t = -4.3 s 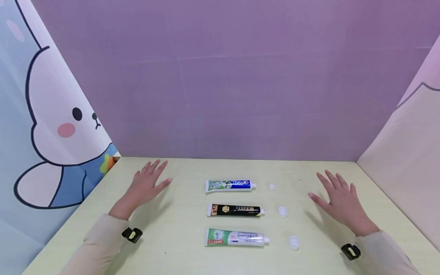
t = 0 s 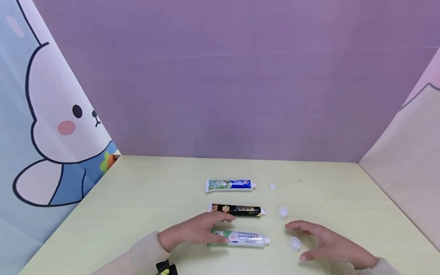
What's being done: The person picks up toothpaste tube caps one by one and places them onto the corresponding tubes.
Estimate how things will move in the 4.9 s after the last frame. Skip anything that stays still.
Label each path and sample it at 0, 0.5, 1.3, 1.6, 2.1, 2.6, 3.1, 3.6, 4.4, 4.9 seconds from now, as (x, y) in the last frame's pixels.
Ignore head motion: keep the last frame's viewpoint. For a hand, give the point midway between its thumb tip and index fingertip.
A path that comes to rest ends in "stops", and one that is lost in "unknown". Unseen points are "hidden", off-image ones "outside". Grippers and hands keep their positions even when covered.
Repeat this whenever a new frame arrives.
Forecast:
white and green toothpaste tube: (236, 239) (236, 239) (237, 238) (237, 238) (237, 239) (237, 238) (236, 237) (232, 226) (229, 217) (230, 212)
large white toothpaste cap: (295, 244) (295, 244) (295, 244) (295, 242) (295, 241) (296, 238) (296, 235) (293, 233) (288, 219) (281, 212)
left hand: (231, 231) (233, 235) (231, 241) (231, 241) (231, 242) (231, 242) (231, 241) (227, 230) (223, 221) (224, 216)
right hand: (293, 242) (294, 243) (296, 247) (295, 246) (294, 243) (295, 241) (296, 239) (294, 236) (286, 222) (279, 214)

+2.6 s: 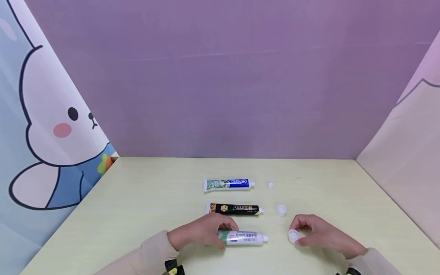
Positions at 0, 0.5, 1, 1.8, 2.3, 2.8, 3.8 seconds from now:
white and green toothpaste tube: (235, 238) (234, 237) (230, 225) (227, 216) (228, 211) (229, 208) hidden
large white toothpaste cap: (294, 236) (294, 233) (292, 231) (286, 217) (279, 210) (275, 207) hidden
left hand: (230, 242) (229, 240) (226, 230) (221, 221) (222, 215) (224, 213) unknown
right hand: (294, 239) (294, 237) (292, 235) (284, 220) (276, 212) (273, 207) unknown

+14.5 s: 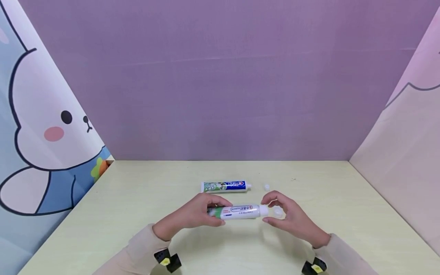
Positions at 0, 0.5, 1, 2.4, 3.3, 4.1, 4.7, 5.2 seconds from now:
large white toothpaste cap: (264, 210) (265, 212) (265, 213) (264, 217) stops
right hand: (262, 212) (262, 214) (261, 216) (263, 219) (263, 221) (266, 220) (263, 218) (262, 222)

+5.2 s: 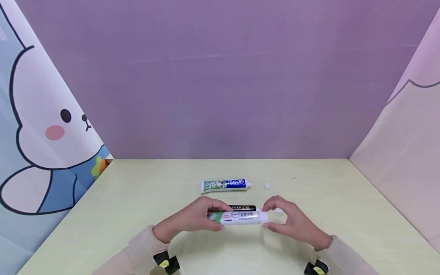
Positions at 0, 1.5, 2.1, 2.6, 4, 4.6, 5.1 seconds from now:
white and green toothpaste tube: (232, 218) (232, 220) (232, 219) (233, 217) (235, 225) (233, 230) (232, 232)
large white toothpaste cap: (264, 218) (264, 220) (264, 219) (265, 215) (265, 223) (264, 231) (262, 233)
left hand: (228, 221) (228, 224) (228, 223) (229, 220) (229, 230) (227, 235) (226, 236)
right hand: (263, 220) (263, 223) (263, 221) (264, 217) (270, 212) (275, 207) (278, 206)

